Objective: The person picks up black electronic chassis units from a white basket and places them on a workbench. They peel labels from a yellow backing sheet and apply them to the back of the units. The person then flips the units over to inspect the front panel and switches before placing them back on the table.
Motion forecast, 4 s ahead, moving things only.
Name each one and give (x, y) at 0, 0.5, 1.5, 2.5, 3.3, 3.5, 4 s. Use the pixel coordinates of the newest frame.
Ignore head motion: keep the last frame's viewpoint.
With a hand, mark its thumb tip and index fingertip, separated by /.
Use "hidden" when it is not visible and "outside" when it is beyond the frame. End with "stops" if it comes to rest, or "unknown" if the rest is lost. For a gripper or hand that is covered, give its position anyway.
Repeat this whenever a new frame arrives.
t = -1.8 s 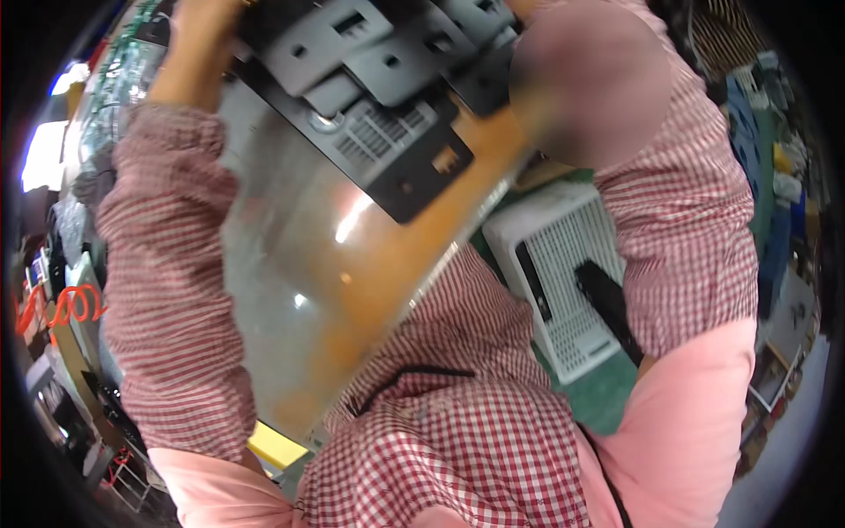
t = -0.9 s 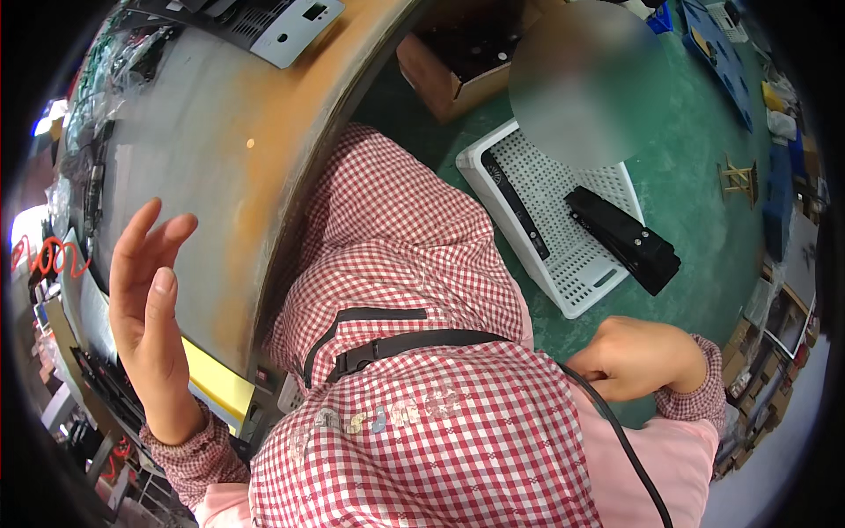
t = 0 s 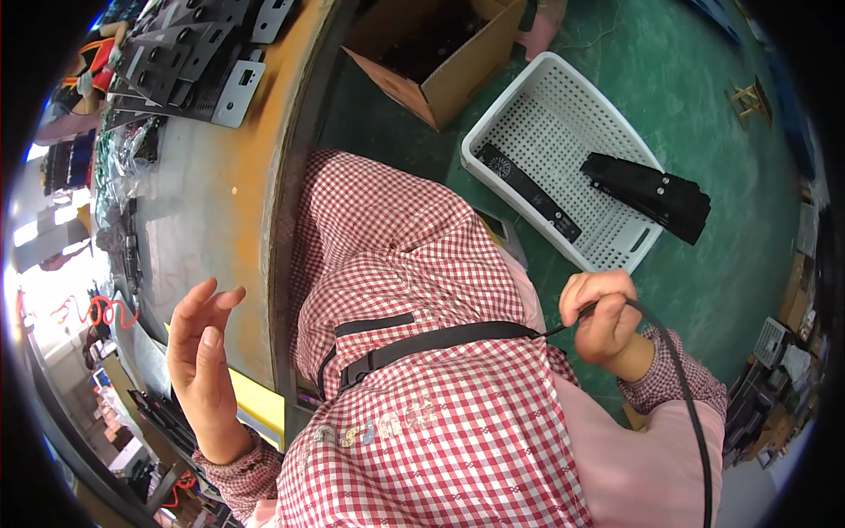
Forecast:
left hand: (212, 332)/(210, 283) (230, 337)/(229, 288) (235, 332)/(242, 286) (429, 419)/(485, 347) (369, 324)/(394, 270) (300, 301)/(304, 261) (275, 370)/(242, 376)
right hand: (609, 302)/(581, 292) (540, 329)/(549, 325) (579, 357)/(582, 352) (581, 351)/(611, 363) outside unknown

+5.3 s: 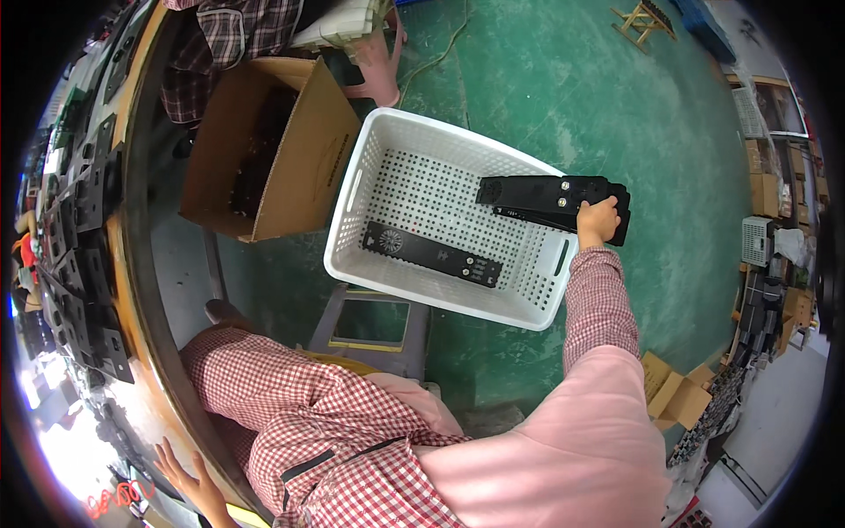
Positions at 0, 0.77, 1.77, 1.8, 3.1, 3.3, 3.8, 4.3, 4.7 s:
long black chassis panel: (548, 193) (497, 195) (152, 521) (154, 518) (201, 436) (205, 441) (207, 456) (194, 457) (194, 457)
long black chassis panel: (554, 205) (506, 172) (108, 470) (120, 473) (159, 438) (164, 418) (178, 435) stops
right hand: (588, 205)/(608, 203) (528, 189)/(533, 186) outside outside (233, 458)/(194, 446) (240, 437)/(207, 432) (251, 446)/(224, 446) (479, 253)/(484, 232) (452, 265)/(457, 260)

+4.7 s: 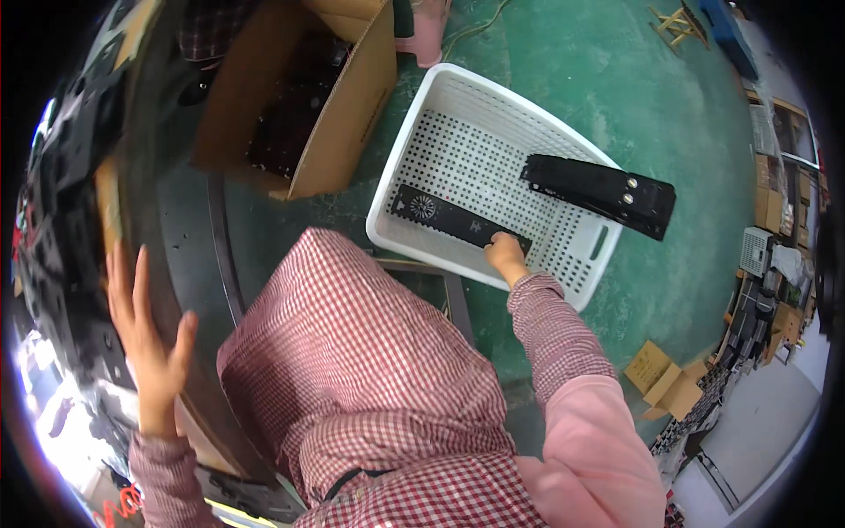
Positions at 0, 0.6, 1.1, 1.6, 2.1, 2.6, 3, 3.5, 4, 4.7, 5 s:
long black chassis panel: (204, 468) (204, 468) (204, 468) (204, 468) (204, 468) (204, 468) (204, 468) (211, 477) (212, 490) stops
long black chassis panel: (459, 223) (476, 224) (451, 228) (500, 196) hidden (131, 496) (160, 491) (154, 414) (164, 413) (165, 430) (165, 430)
left hand: (189, 305)/(145, 243) (176, 364)/(139, 326) (167, 378)/(134, 347) (178, 340)/(163, 285) (208, 325)/(158, 240) (192, 500)/(134, 437) (161, 499)/(138, 459) (243, 464)/(211, 456) (253, 466)/(219, 460) (339, 468)/(328, 461) (290, 440)/(285, 432)
right hand: (491, 247)/(494, 242) (450, 226)/(457, 207) (456, 233)/(461, 221) (508, 219)/(510, 214) (198, 359)/(173, 280) outside/(102, 489) (260, 524)/(173, 485) (219, 418)/(160, 402) (224, 420)/(174, 402) (270, 339)/(273, 324) (266, 324)/(255, 307)

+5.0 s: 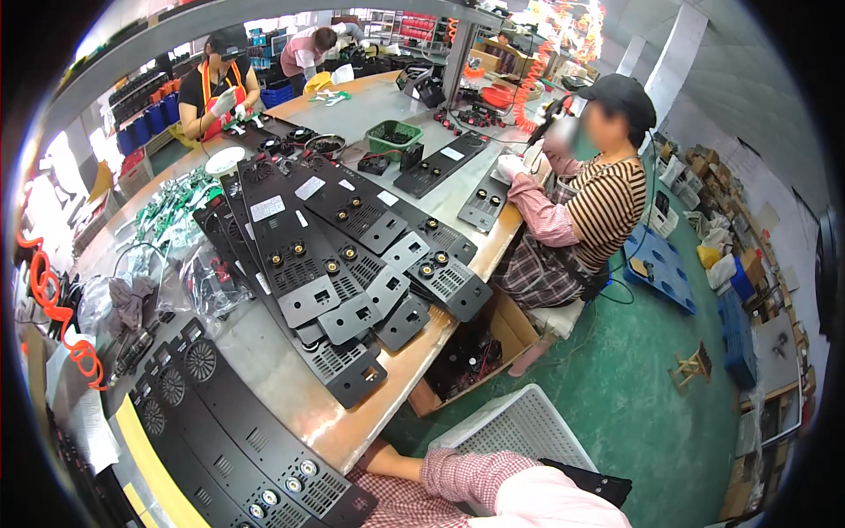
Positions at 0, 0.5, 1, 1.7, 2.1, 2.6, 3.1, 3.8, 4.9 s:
yellow label backing sheet: (143, 475) (143, 475) (143, 475) (143, 475) (143, 475) (143, 475) (143, 475) (169, 492) outside
silver printed label: hidden hidden hidden hidden hidden hidden hidden (146, 489) outside
left hand: (284, 524)/(274, 516) (279, 516)/(272, 510) (278, 526)/(272, 521) outside outside outside outside/(288, 520) (165, 524)/(141, 517) unknown
right hand: (345, 450)/(342, 435) (352, 453)/(351, 441) (354, 455)/(353, 442) (379, 436)/(378, 423) (371, 434)/(368, 421) (440, 432)/(439, 435) (326, 493)/(299, 465) (253, 512)/(223, 499) outside

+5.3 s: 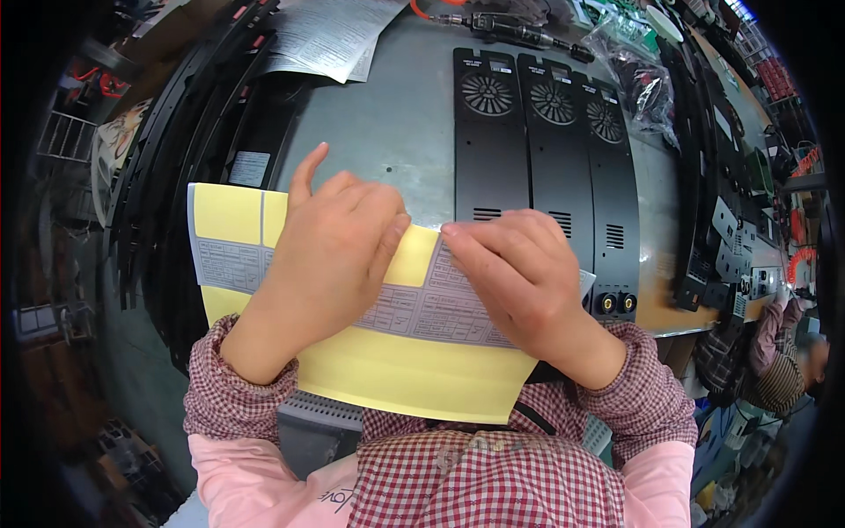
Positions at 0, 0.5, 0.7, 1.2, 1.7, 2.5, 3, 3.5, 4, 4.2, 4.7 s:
yellow label backing sheet: (376, 310) (339, 280) (305, 254) (316, 265) stops
silver printed label: (456, 264) (522, 243) (545, 208) (499, 189) (489, 183) stops
silver printed label: hidden (458, 220) (380, 177) (369, 180) stops
left hand: (397, 223)/(386, 223) (309, 177)/(300, 180) (285, 157)/(284, 146) (472, 193)/(461, 191) (460, 188)/(447, 191) stops
right hand: (475, 270)/(457, 237) (528, 240)/(532, 222) (556, 188)/(553, 177) (504, 193)/(495, 153) (510, 185)/(522, 149) (512, 189)/(521, 155) (512, 188)/(520, 151) (510, 190)/(516, 150) unknown

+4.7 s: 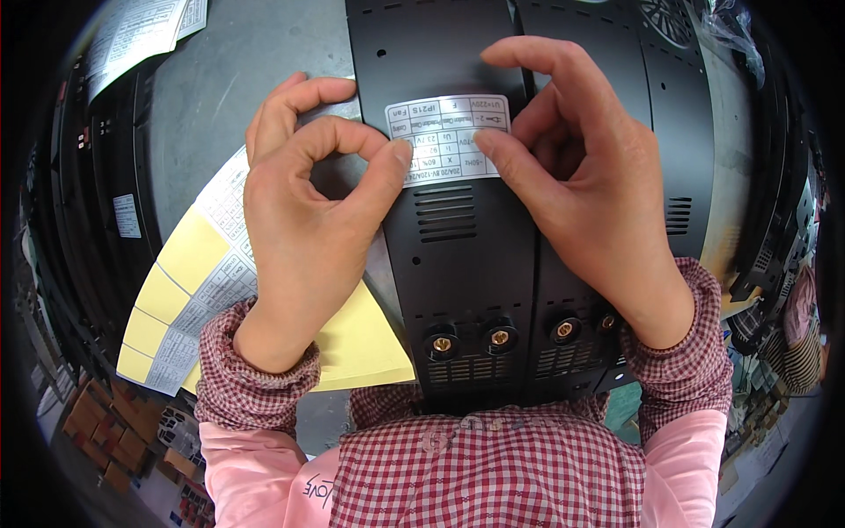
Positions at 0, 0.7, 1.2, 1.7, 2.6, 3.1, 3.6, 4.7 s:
yellow label backing sheet: (251, 280) (251, 280) (251, 280) (265, 274) (319, 322) (235, 235) stops
silver printed label: (448, 139) (447, 139) (460, 137) (455, 122) stops
silver printed label: (230, 195) (230, 195) (230, 195) (249, 188) (328, 307) (586, 207) (579, 127) (574, 133)
left hand: (390, 155)/(372, 160) (391, 155)/(372, 160) (444, 180)/(458, 95) (232, 249)/(224, 191) (199, 314)/(205, 310) (403, 206)/(402, 152) (547, 138)/(511, 142) (532, 136)/(499, 132)
right hand: (493, 137)/(491, 53) (495, 137)/(487, 56) (530, 106)/(534, 29) (541, 83)/(529, 45) (343, 319)/(293, 334) (629, 183)/(621, 141) (624, 130)/(636, 44) (616, 141)/(640, 63)

